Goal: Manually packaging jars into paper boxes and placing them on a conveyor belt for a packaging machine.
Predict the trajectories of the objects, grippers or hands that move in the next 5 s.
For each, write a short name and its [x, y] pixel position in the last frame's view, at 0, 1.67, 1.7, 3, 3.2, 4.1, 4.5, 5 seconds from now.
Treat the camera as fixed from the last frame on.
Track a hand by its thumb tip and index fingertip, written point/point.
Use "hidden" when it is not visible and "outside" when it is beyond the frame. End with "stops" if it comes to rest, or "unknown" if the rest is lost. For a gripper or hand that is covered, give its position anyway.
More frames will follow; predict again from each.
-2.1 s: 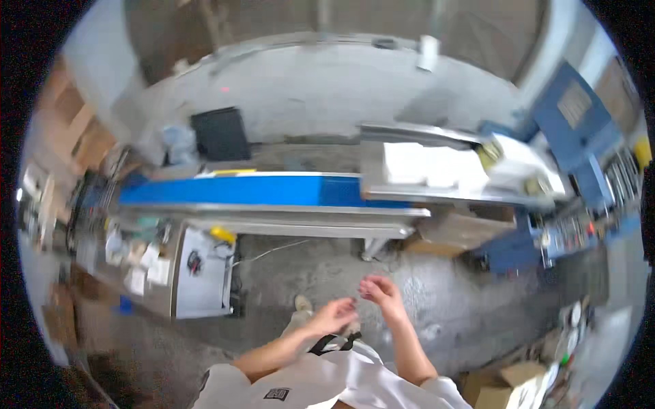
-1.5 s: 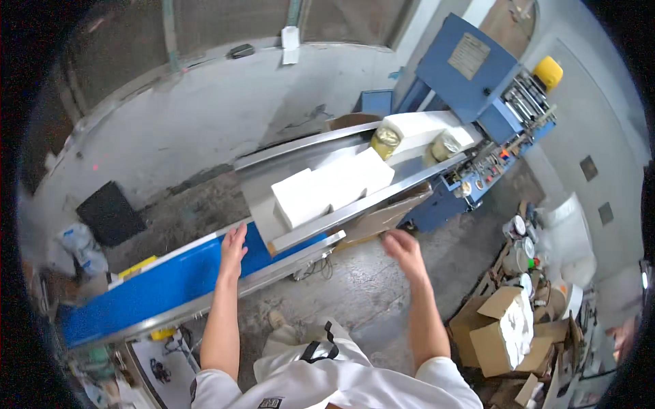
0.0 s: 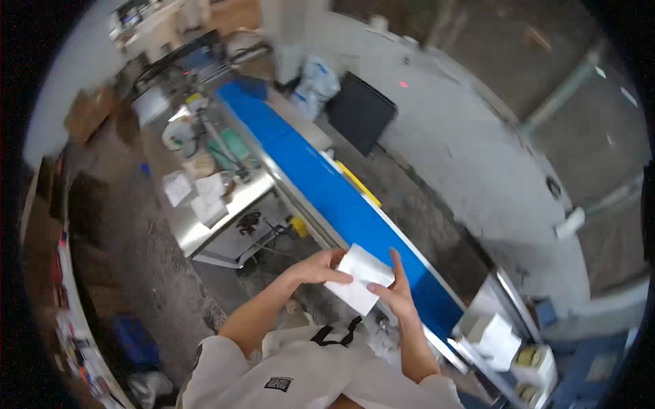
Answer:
white paper napkin stack: [360, 278] [227, 92] stops
white paper napkin stack: hidden hidden hidden [481, 311] [469, 292] [267, 120] [239, 99] [240, 103]
left hand: [354, 282]/[359, 260] [227, 289]/[231, 291] [230, 281]/[233, 284] [466, 315]/[460, 311] [448, 295]/[447, 288] [233, 211]/[232, 210] [245, 262]/[238, 267] [246, 264]/[241, 263]
right hand: [373, 287]/[396, 251] [270, 115]/[268, 120] [276, 118]/[274, 123] [500, 336]/[501, 337] [512, 314]/[523, 309] [283, 129]/[288, 127] [248, 104]/[254, 105] [284, 124]/[280, 128]

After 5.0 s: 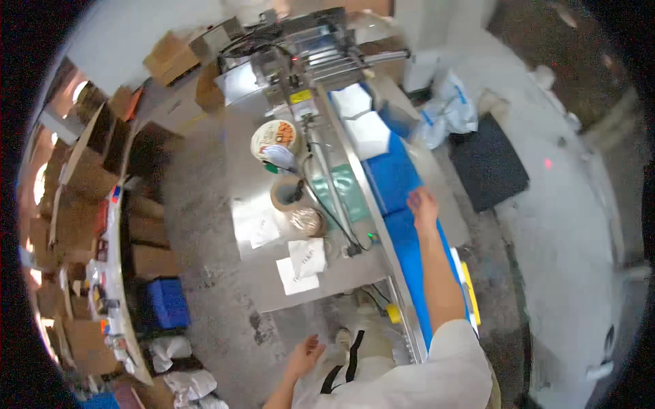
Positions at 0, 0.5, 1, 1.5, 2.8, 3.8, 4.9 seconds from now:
white paper napkin stack: outside outside outside outside [385, 171] [414, 226] [414, 226]
left hand: [326, 348]/[320, 338] [430, 399]/[429, 394] outside outside [329, 354]/[322, 345] outside outside
right hand: [425, 190]/[419, 192] outside outside outside [404, 178]/[410, 178] outside outside

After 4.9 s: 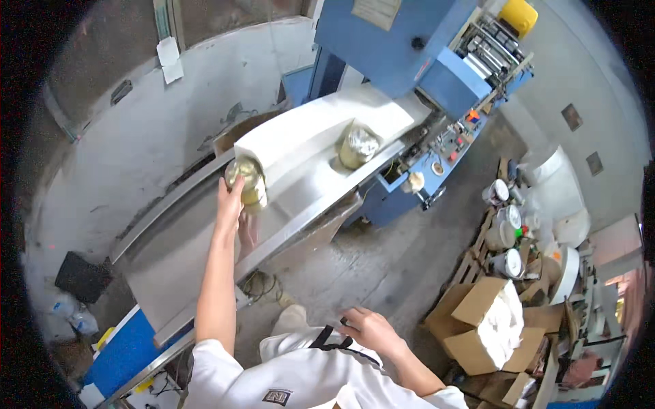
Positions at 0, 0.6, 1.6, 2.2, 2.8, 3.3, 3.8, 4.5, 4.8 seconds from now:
white paper napkin stack: hidden hidden [362, 128] [314, 173] [190, 279] [182, 270] stops
white paper napkin stack: hidden hidden [386, 120] [386, 120] [386, 120] [386, 120] [385, 120] [303, 182] [298, 199]
tape-wrapped yellowish jar: [357, 146] [349, 159] [423, 185] [378, 153] [381, 137] [396, 157] [426, 160] [370, 134] [382, 133]
tape-wrapped yellowish jar: [246, 181] [232, 176] stops
left hand: [242, 179]/[229, 181] [236, 210]/[225, 205] [383, 128]/[350, 123] [310, 187]/[291, 171] [178, 292]/[170, 288] [372, 137]/[359, 142] [393, 122]/[365, 118] [301, 205]/[290, 192] [291, 228]/[280, 211]
right hand: [346, 329]/[348, 314] [361, 157]/[346, 136] [444, 166]/[424, 166] [399, 132]/[383, 136] [397, 118]/[385, 124] [418, 130]/[397, 135] [446, 139]/[424, 142] [379, 136]/[376, 111] [385, 134]/[387, 113]

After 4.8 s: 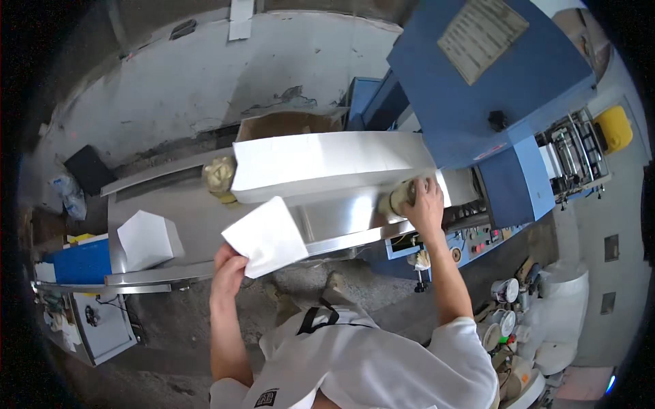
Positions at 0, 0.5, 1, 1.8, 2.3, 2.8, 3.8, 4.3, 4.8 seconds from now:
white paper napkin stack: [145, 239] [145, 239] [145, 239] [145, 239] [145, 239] [145, 239] [145, 239] [96, 249] [61, 299]
white paper napkin stack: [265, 237] [301, 280] [190, 323] [51, 271] [59, 275] stops
left hand: [246, 261]/[248, 235] [277, 283]/[285, 262] [192, 342]/[184, 312] [155, 386]/[158, 386] [144, 381]/[149, 379] [133, 367]/[136, 366] [118, 249]/[128, 245] [108, 262]/[115, 253] [69, 304]/[74, 293]
right hand: [407, 204]/[421, 181] [343, 241]/[315, 244] [198, 319]/[203, 276] [55, 262]/[56, 252] [62, 270]/[65, 263] [65, 260]/[70, 258] [158, 232]/[182, 218] [104, 248]/[115, 234] [61, 278]/[71, 265]

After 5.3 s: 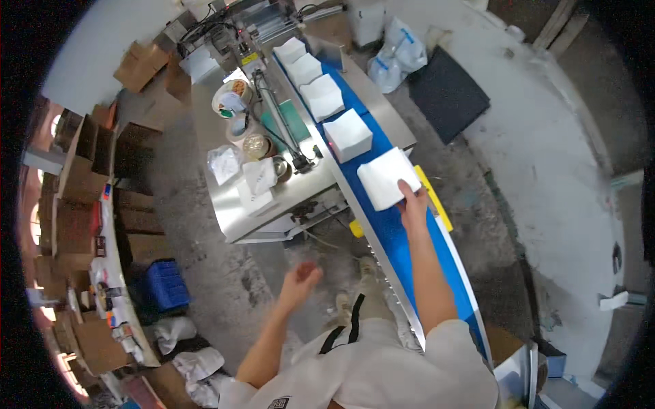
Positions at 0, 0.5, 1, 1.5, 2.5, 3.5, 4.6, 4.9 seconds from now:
white paper napkin stack: [389, 178] [365, 169] [372, 170] stops
printed white napkin stack: hidden hidden hidden hidden outside outside [517, 389] [511, 374]
left hand: [324, 271]/[320, 262] [329, 304]/[321, 294] [338, 321]/[331, 310] [391, 361]/[388, 346] outside outside/[537, 408] [516, 387]/[526, 371] [512, 369]/[519, 357]
right hand: [407, 185]/[413, 179] [378, 173]/[384, 172] [420, 247]/[420, 240] [446, 374]/[447, 365] outside outside outside outside

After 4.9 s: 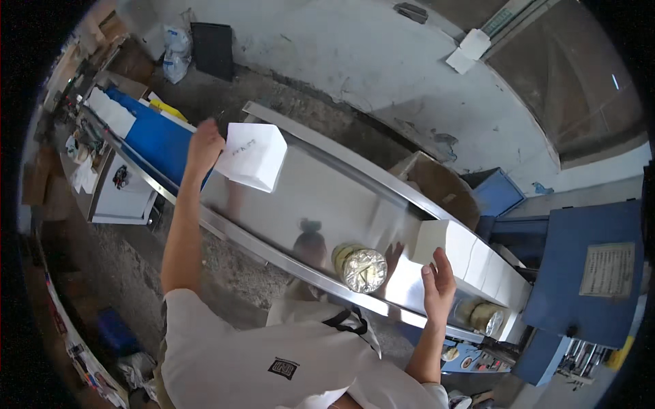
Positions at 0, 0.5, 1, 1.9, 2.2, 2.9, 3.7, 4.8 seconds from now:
tape-wrapped yellowish jar: [361, 269] [356, 271] [432, 298] stops
printed white napkin stack: [439, 243] [438, 242] [442, 240] [309, 197] [289, 186] stops
printed white napkin stack: [470, 259] [470, 259] [470, 259] [470, 259] [470, 259] [480, 263] [389, 237] [458, 271]
left hand: [228, 143]/[229, 128] [454, 240]/[437, 236] [454, 243]/[440, 208] [351, 221]/[360, 203] [322, 218]/[329, 194] [477, 260]/[466, 224] [355, 215]/[356, 192] [492, 270]/[485, 235]
right hand: [428, 268]/[441, 251] [362, 292]/[373, 254] [434, 317]/[451, 291] [455, 284]/[461, 263] [453, 286]/[462, 264] [476, 320]/[482, 296] [476, 299]/[481, 279] [485, 321]/[488, 299]

